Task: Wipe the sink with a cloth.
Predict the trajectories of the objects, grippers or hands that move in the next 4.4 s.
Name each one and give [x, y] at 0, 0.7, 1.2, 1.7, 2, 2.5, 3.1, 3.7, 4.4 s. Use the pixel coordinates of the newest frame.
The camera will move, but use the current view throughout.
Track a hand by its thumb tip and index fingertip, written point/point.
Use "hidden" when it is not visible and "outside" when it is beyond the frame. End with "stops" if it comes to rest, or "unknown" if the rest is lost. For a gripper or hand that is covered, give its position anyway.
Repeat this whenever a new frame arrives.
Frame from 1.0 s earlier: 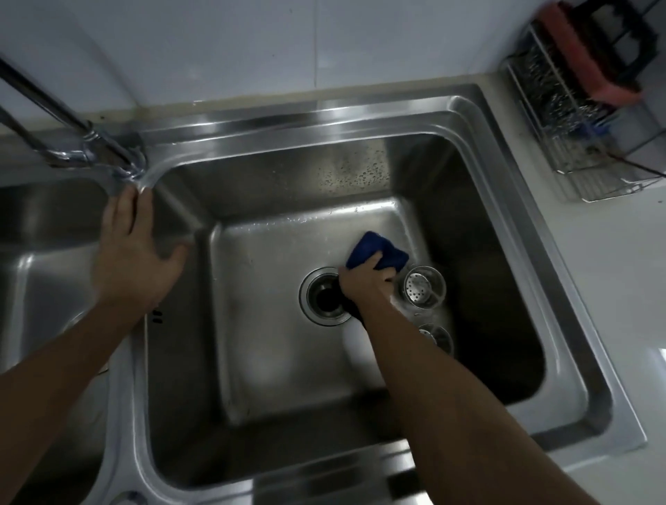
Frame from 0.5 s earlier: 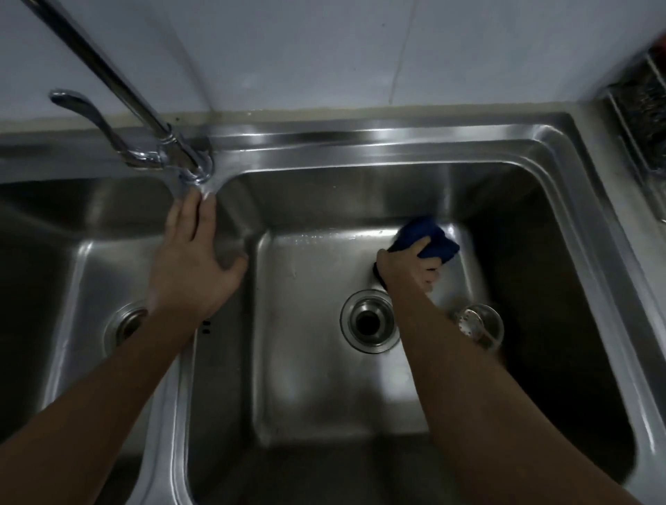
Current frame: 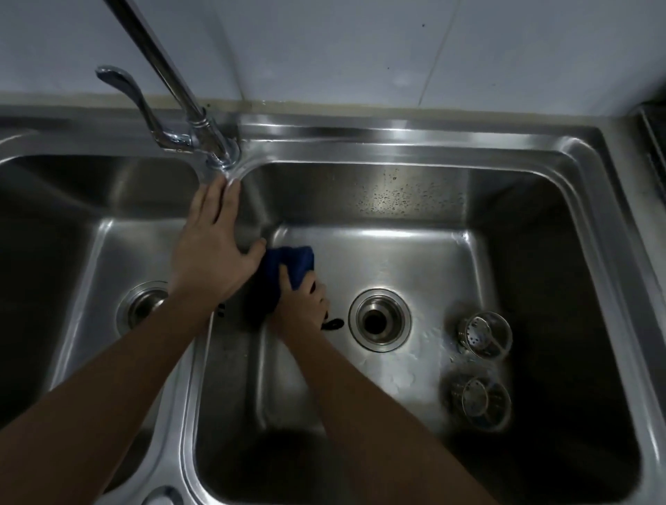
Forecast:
dark blue cloth: [288, 271] [348, 413] [307, 412] [339, 431] [306, 472] outside outside outside outside
left hand: [259, 238]/[232, 177] [263, 236]/[231, 179] [262, 263]/[228, 205] [236, 359]/[190, 300] [221, 361]/[183, 303] [385, 428]/[407, 418] outside outside [581, 353]/[577, 305]
right hand: [272, 306]/[284, 262] [376, 427]/[331, 403] [332, 432]/[296, 406] [331, 453]/[342, 434] outside/[303, 477] outside outside outside outside

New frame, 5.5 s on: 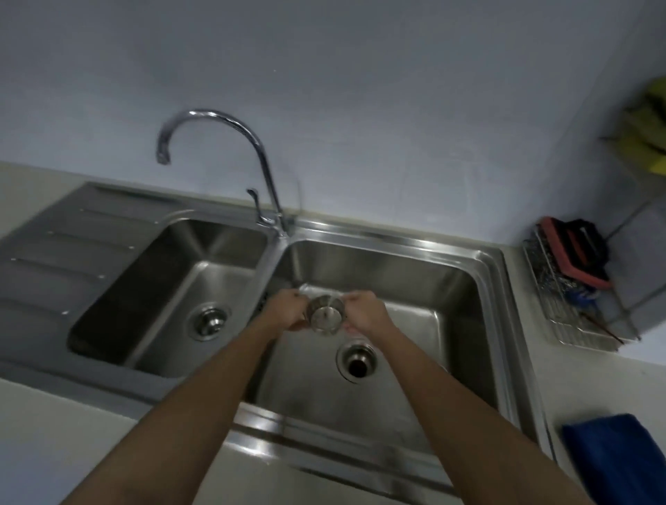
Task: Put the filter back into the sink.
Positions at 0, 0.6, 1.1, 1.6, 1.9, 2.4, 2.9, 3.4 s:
metal sink strainer basket: [326, 314] [195, 292] [206, 319] stops
metal sink strainer basket: [432, 381] [432, 381] [432, 381] [432, 381] [432, 381] [426, 381] [420, 380] [357, 356]
left hand: [303, 299]/[304, 305] [178, 268]/[186, 289] [189, 299]/[194, 319] [195, 284]/[196, 281] [248, 269]/[260, 253] [388, 350]/[392, 326] [412, 370]/[417, 368] [346, 341]/[351, 343]
right hand: [344, 305]/[338, 311] [206, 285]/[202, 294] [212, 306]/[218, 316] [217, 276]/[224, 267] [271, 265]/[282, 243] [420, 350]/[434, 337] [445, 367]/[435, 379] [378, 334]/[368, 353]

